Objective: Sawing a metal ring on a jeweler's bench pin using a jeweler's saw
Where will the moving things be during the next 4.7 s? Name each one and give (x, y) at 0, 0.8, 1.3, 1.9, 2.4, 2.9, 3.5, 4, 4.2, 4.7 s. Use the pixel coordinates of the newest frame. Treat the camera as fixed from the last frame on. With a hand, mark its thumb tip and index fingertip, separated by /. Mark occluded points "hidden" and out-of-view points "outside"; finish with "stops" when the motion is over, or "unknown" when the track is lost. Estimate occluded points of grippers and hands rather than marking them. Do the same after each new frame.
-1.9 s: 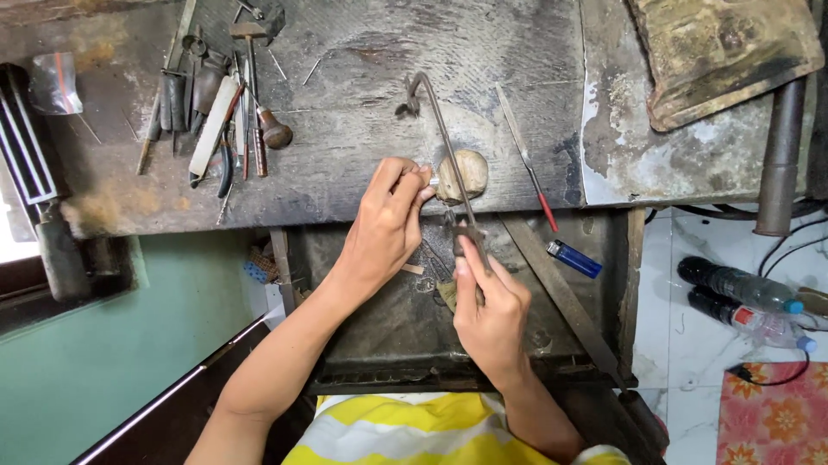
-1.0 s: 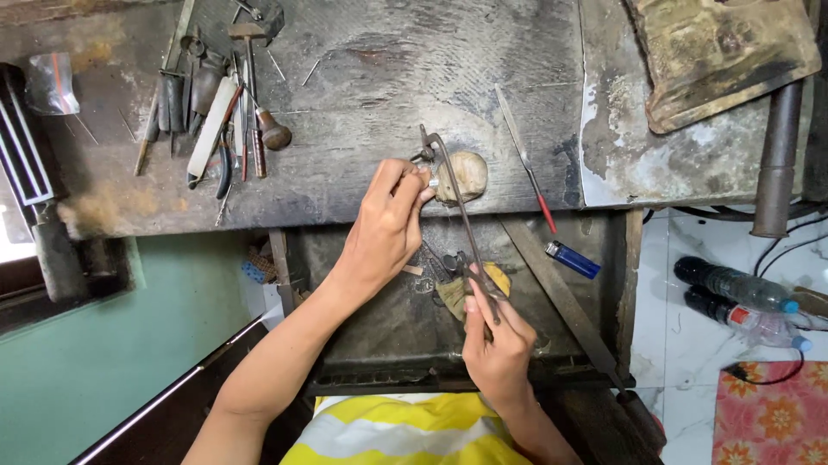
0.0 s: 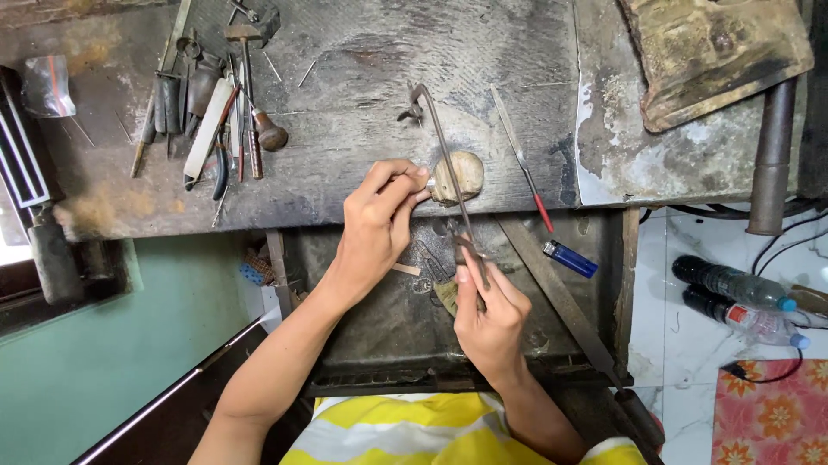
jeweler's saw: (458, 194) (460, 215) (459, 203) (459, 207) (477, 177) (488, 176) (485, 203) (479, 194) (484, 226) (469, 184)
right hand: (463, 272)/(459, 249) (464, 290)/(464, 260) (464, 278)/(461, 250) (468, 286)/(464, 256) (460, 257)/(455, 227) (462, 252)/(458, 223) (467, 285)/(463, 254) (466, 272)/(462, 245) (476, 305)/(472, 276) (465, 262)/(459, 236)

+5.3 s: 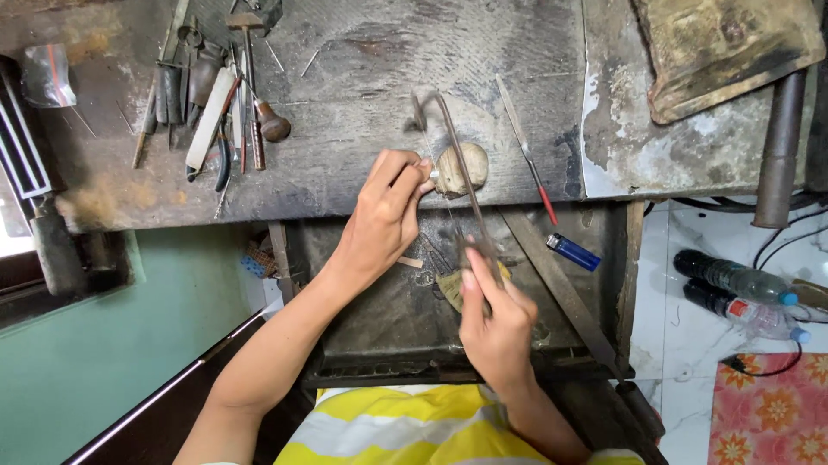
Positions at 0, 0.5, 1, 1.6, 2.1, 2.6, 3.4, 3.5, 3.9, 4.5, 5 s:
jeweler's saw: (474, 200) (469, 193) (478, 220) (468, 229) (482, 238) (586, 138) (630, 151) (630, 152) (629, 151) (513, 190) (441, 203)
silver metal ring: (433, 174) (433, 175) (433, 176) (433, 176) (432, 174) (447, 233) (454, 255) (454, 255) (453, 250) (425, 168) (426, 168)
left hand: (429, 178)/(428, 182) (423, 179)/(420, 187) (423, 178)/(417, 190) (431, 181)/(426, 185) (429, 179)/(426, 182) (440, 240)/(444, 224) (438, 258)/(448, 241) (440, 257)/(450, 240) (440, 253)/(450, 239) (429, 175)/(421, 157) (428, 171)/(424, 170)
right hand: (470, 274)/(467, 246) (465, 271)/(467, 242) (474, 288)/(476, 263) (471, 284)/(467, 261) (479, 283)/(477, 267) (461, 253)/(491, 207) (470, 265)/(510, 215) (469, 265)/(510, 215) (464, 259)/(507, 211) (483, 279)/(506, 231) (470, 260)/(466, 230)

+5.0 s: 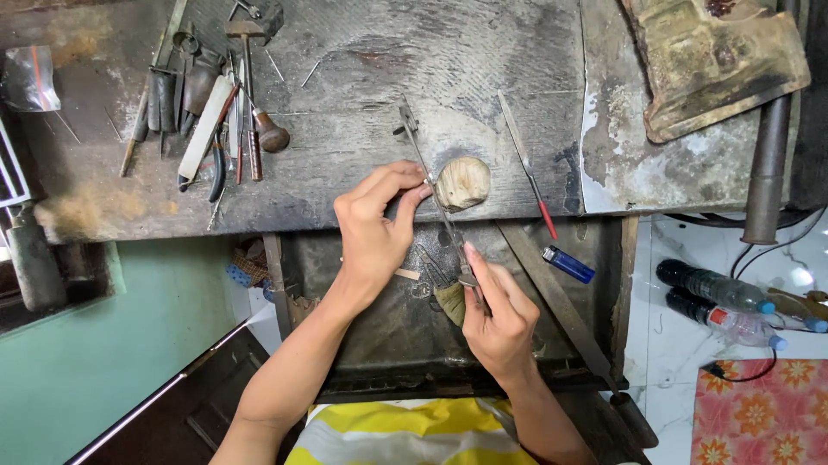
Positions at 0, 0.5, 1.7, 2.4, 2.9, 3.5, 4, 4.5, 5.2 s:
jeweler's saw: (444, 217) (431, 208) (426, 218) (444, 205) (475, 180) (449, 219) (444, 223) (449, 219) (455, 231)
left hand: (431, 185)/(427, 184) (425, 182)/(420, 191) (404, 180)/(422, 182) (418, 179)/(421, 182) (428, 183)/(425, 186) (414, 178)/(422, 179) stops
right hand: (472, 274)/(469, 245) (471, 265)/(461, 240) (466, 277)/(461, 247) (465, 267)/(463, 235) (467, 256)/(462, 237) (461, 273)/(459, 252) (470, 289)/(466, 259) (465, 275)/(462, 266) (472, 294)/(471, 267)

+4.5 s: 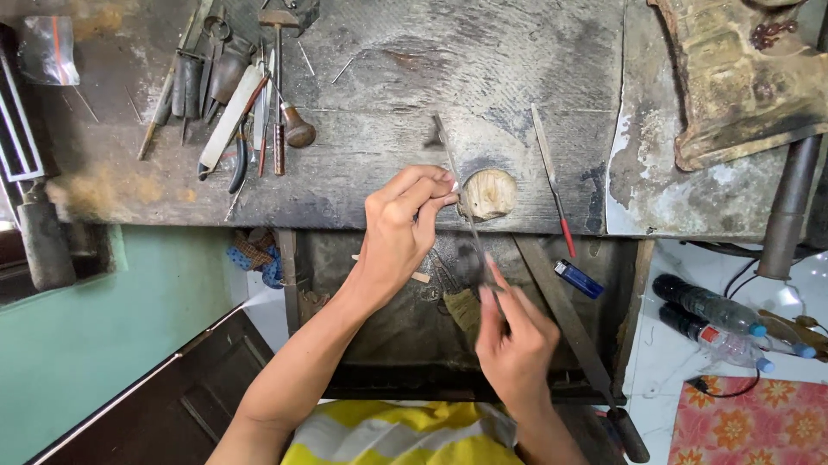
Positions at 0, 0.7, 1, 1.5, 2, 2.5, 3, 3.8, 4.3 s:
jeweler's saw: (474, 232) (479, 245) (469, 226) (501, 207) (465, 216) (473, 236) (473, 233) (469, 221) (477, 239)
right hand: (485, 290)/(483, 281) (491, 310)/(492, 282) (482, 288)/(483, 256) (497, 289)/(504, 255) (481, 280)/(484, 254) (490, 300)/(492, 273) (489, 292)/(491, 260) (489, 290)/(490, 258) (497, 307)/(496, 274)

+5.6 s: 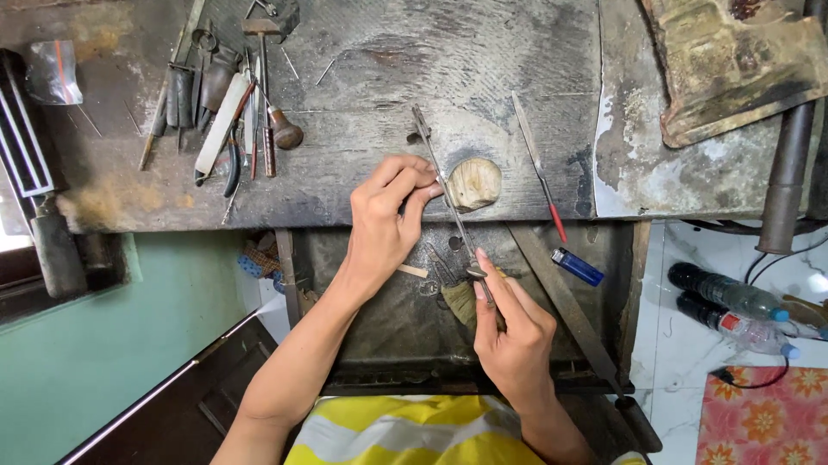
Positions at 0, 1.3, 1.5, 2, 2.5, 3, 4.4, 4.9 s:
right hand: (481, 286)/(480, 254) (482, 296)/(479, 263) (482, 295)/(483, 268) (484, 294)/(481, 261) (497, 293)/(486, 259) (479, 265)/(473, 232) (480, 270)/(474, 238) (481, 271)/(477, 239)

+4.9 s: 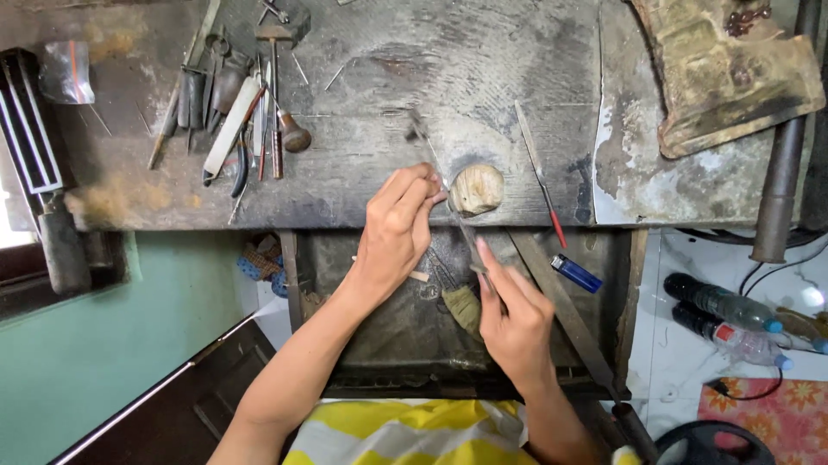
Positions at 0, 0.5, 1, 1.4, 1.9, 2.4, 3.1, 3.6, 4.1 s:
jeweler's saw: (461, 222) (444, 216) (438, 215) (447, 233) (438, 213) (454, 236) (455, 236) (468, 233) (446, 216)
right hand: (484, 275)/(480, 243) (487, 279)/(483, 252) (476, 275)/(471, 247) (481, 288)/(475, 258) (474, 270)/(468, 238) (488, 298)/(482, 267) (490, 297)/(483, 266) (489, 299)/(490, 264) (482, 276)/(479, 248)

